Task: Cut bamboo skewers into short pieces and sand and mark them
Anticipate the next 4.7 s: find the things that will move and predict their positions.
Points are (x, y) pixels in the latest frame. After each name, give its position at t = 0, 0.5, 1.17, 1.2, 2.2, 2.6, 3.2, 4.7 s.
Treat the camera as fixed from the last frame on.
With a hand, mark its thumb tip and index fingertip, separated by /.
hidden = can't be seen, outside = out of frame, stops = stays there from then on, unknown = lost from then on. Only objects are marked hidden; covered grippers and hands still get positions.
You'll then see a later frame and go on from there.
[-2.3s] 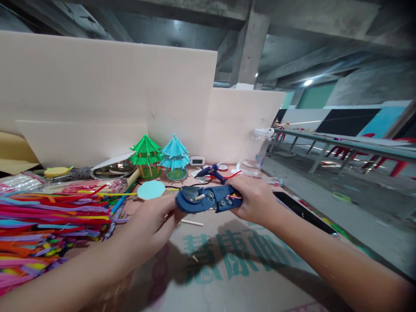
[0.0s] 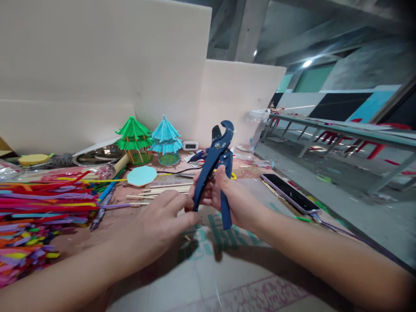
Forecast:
blue pipe cutter: (218, 154) (219, 164) (211, 175) (212, 174) (218, 150) (216, 144) stops
left hand: (183, 220)/(201, 223) (198, 231)/(203, 220) (197, 223)/(196, 220) (196, 224)/(197, 219) (166, 190)/(166, 192) (168, 197)/(169, 188) (170, 193)/(171, 185) (159, 155)/(165, 171)
right hand: (217, 164)/(201, 184) (207, 169)/(208, 197) (202, 177)/(195, 194) (203, 176)/(196, 193) (203, 175)/(200, 165) (208, 169)/(201, 156) (207, 172)/(202, 160) (214, 168)/(216, 143)

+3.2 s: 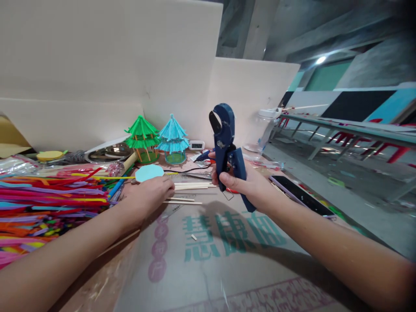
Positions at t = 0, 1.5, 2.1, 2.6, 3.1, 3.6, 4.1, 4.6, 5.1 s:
blue pipe cutter: (225, 147) (224, 146) (216, 158) (214, 172) (218, 175) (218, 174) (219, 175) (219, 178) (217, 173)
bamboo skewer: hidden (155, 143) (171, 156) (175, 170) (192, 179) (193, 178) (194, 179) (194, 179) (186, 182)
left hand: (177, 192)/(177, 184) (168, 154)/(173, 170) (176, 165)/(172, 159) (171, 179)/(179, 185) (173, 184)/(181, 194) (176, 189)/(184, 199) (176, 190)/(180, 202) (179, 189)/(179, 205) (180, 189)/(178, 203)
right hand: (217, 173)/(210, 160) (222, 168)/(225, 143) (218, 176)/(218, 151) (225, 180)/(217, 153) (230, 179)/(221, 156) (229, 178)/(220, 150) (230, 179)/(221, 155) (236, 180)/(230, 170) (227, 173)/(225, 159)

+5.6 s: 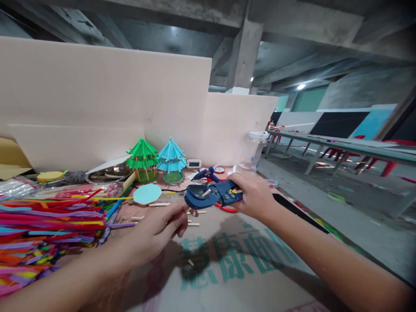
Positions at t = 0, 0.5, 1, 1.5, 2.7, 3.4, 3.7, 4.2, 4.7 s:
blue pipe cutter: (215, 193) (213, 188) (217, 177) (213, 181) (209, 185) (212, 195) (220, 209) (214, 217) (213, 218)
bamboo skewer: (180, 208) (178, 203) (173, 219) hidden hidden hidden hidden hidden hidden
bamboo skewer: hidden hidden hidden hidden (171, 192) (162, 184) (175, 209) (179, 223) (183, 229)
left hand: (185, 214)/(185, 229) (181, 206)/(181, 216) (170, 212)/(174, 216) (172, 208)/(170, 204) (170, 194)/(180, 187) (163, 188)/(167, 195) (170, 217)/(173, 224) (172, 230)/(174, 240) (174, 238)/(183, 245)
right hand: (225, 191)/(226, 185) (227, 190)/(224, 182) (223, 189)/(218, 174) (218, 191)/(216, 175) (206, 197)/(207, 187) (217, 208)/(216, 196) (227, 222)/(229, 204) (225, 228)/(222, 209) (224, 230)/(223, 214)

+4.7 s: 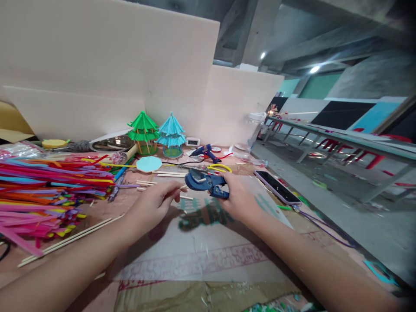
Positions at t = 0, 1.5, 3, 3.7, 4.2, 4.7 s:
blue pipe cutter: (207, 183) (203, 180) (204, 179) (204, 177) (207, 178) (204, 173)
bamboo skewer: (182, 186) (189, 178) (189, 177) (186, 177) (184, 181) (185, 174)
left hand: (175, 192)/(181, 198) (180, 182)/(187, 183) (179, 181)/(187, 182) (181, 181)/(187, 183) (182, 183)/(190, 184) (183, 179)/(188, 178)
right hand: (215, 192)/(215, 180) (211, 184)/(206, 171) (211, 184)/(206, 170) (212, 184)/(208, 172) (213, 182)/(209, 174) (208, 179)/(207, 175)

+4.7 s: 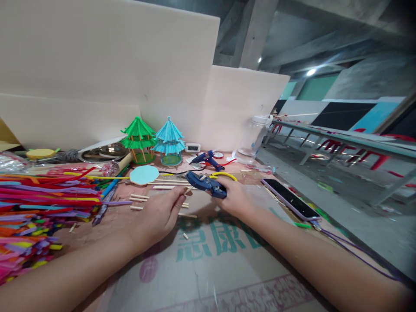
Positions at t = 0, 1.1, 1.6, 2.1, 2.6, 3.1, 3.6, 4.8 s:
blue pipe cutter: (207, 185) (218, 168) (216, 166) (213, 167) (217, 165) (214, 167) (201, 183) (197, 210)
bamboo skewer: (183, 192) (175, 199) (174, 198) (174, 198) (174, 198) (174, 198) (174, 198) hidden
left hand: (182, 196)/(188, 195) (175, 192)/(179, 193) (187, 178)/(185, 172) (189, 170)/(189, 164) (176, 171)/(175, 165) (176, 170)/(174, 164) (178, 169)/(176, 163) (177, 181)/(174, 175)
right hand: (211, 192)/(210, 187) (211, 180)/(213, 177) (210, 179)/(212, 177) (210, 181)/(210, 177) (212, 177)/(213, 177) (210, 179)/(211, 178) (205, 196)/(205, 181) (198, 163)/(203, 167)

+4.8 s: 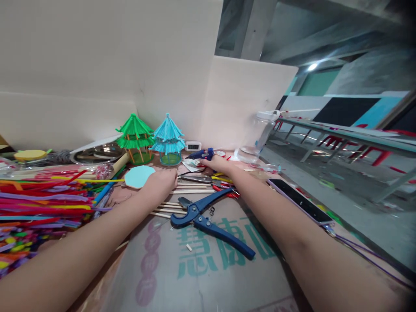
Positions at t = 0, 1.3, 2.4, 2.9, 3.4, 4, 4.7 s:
blue pipe cutter: (198, 214) (198, 214) (198, 214) (196, 216) (207, 184) (229, 166) (217, 179)
bamboo skewer: hidden hidden hidden hidden (169, 185) (173, 169) (188, 176)
left hand: (176, 183)/(173, 177) (214, 241)/(228, 234) outside (179, 192)/(179, 183) (175, 187)/(174, 181) (177, 170)/(178, 172) (190, 182)/(194, 183)
right hand: (198, 163)/(204, 167) (220, 215)/(208, 193) (232, 259)/(209, 200) (227, 236)/(204, 202) (227, 202)/(215, 181) (223, 187)/(222, 178) (228, 193)/(225, 173)

